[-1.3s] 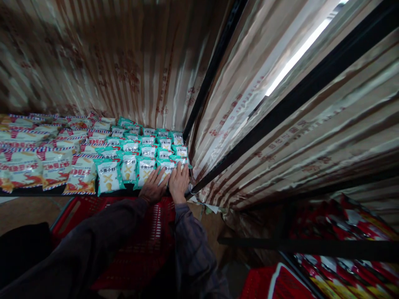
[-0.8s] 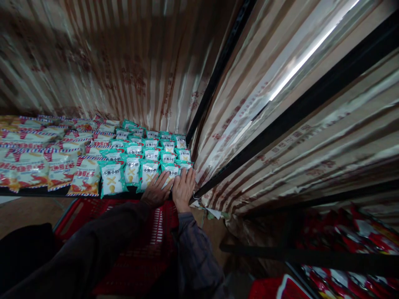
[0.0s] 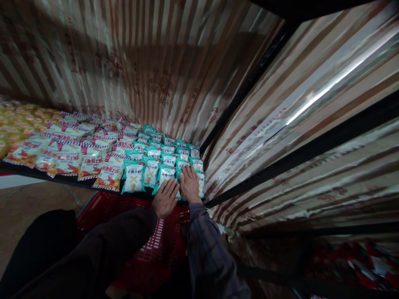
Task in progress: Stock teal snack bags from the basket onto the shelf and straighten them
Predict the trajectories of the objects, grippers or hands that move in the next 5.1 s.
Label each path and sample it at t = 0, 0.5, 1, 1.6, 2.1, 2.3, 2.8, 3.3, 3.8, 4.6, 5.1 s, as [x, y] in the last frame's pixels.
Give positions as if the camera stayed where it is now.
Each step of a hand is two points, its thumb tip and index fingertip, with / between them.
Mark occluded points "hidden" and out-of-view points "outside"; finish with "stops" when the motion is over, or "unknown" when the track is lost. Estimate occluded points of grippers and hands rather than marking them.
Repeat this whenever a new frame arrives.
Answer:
left hand: [177, 199]/[180, 186] [174, 201]/[178, 187] [173, 200]/[177, 185] [170, 200]/[174, 185] [166, 198]/[171, 185] [159, 196]/[163, 183] [151, 187]/[155, 176] [147, 187]/[155, 176] [149, 187]/[155, 175] [137, 189]/[143, 176] [137, 189]/[141, 177]
right hand: [182, 175]/[182, 167] [181, 167]/[183, 160] [180, 164]/[181, 159] [169, 161]/[169, 156] [168, 161]/[169, 155] [164, 159]/[164, 153] [152, 152]/[154, 148] [157, 149]/[159, 144] [161, 148]/[165, 145] [137, 153]/[138, 150] [132, 159]/[132, 152]

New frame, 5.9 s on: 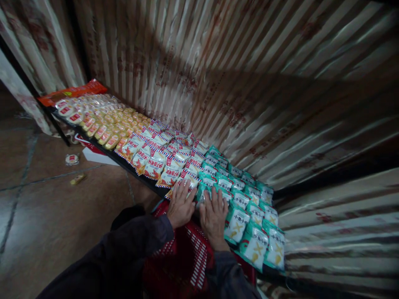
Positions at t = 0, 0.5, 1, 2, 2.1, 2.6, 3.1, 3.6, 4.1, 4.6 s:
left hand: [193, 204]/[197, 190] [179, 184]/[178, 171] [180, 180]/[179, 167] [165, 171]/[164, 159] [162, 169]/[160, 158] [162, 166]/[161, 155] [165, 166]/[163, 156] [168, 170]/[166, 158] [170, 171]/[168, 159] [173, 173]/[172, 161]
right hand: [203, 206]/[205, 191] [194, 191]/[194, 177] [179, 160]/[179, 155] [181, 191]/[186, 178] [179, 190]/[187, 179] [178, 188]/[189, 178] stops

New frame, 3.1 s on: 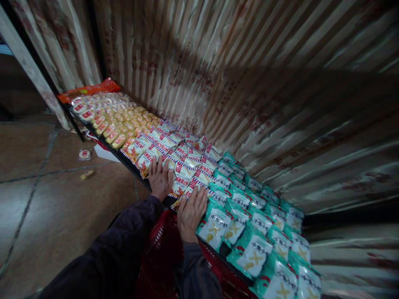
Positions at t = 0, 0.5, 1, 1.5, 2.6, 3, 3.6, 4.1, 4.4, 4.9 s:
left hand: [171, 170]/[170, 159] [174, 175]/[173, 162] [176, 176]/[175, 163] [179, 178]/[180, 166] [182, 180]/[181, 165] [179, 186]/[179, 171] [189, 221]/[201, 212] [198, 228]/[213, 222] [198, 226]/[214, 220] [203, 230]/[217, 222]
right hand: [186, 196]/[197, 185] [185, 194]/[196, 185] [186, 195]/[196, 184] [186, 195]/[195, 184] [183, 199]/[195, 187] [183, 198]/[193, 186] [202, 236]/[218, 225] [205, 233]/[223, 227] [205, 229]/[221, 222] [210, 237]/[225, 228]

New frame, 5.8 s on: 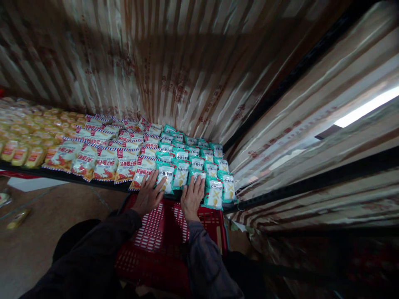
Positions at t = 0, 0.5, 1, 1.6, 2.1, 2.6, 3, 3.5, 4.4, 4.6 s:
teal snack bag: [214, 194] [214, 194] [214, 194] [216, 193] [215, 189] [213, 187] stops
right hand: [186, 187]/[193, 176] [178, 174]/[179, 163] [179, 174]/[182, 164] [197, 190]/[204, 180] [208, 191]/[217, 184] [211, 189]/[218, 182] [209, 186]/[216, 179] [211, 188]/[220, 180] [205, 190]/[218, 182] [210, 187]/[218, 179]

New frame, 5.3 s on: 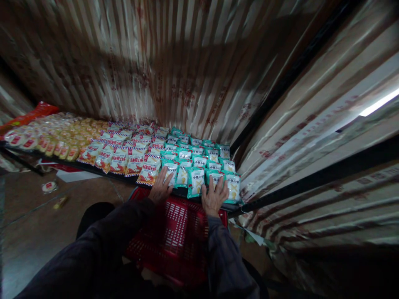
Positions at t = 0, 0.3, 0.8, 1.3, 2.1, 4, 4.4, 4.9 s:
left hand: [171, 185]/[173, 174] [169, 184]/[173, 172] [168, 185]/[173, 175] [178, 198]/[187, 191] [191, 199]/[199, 190] unknown

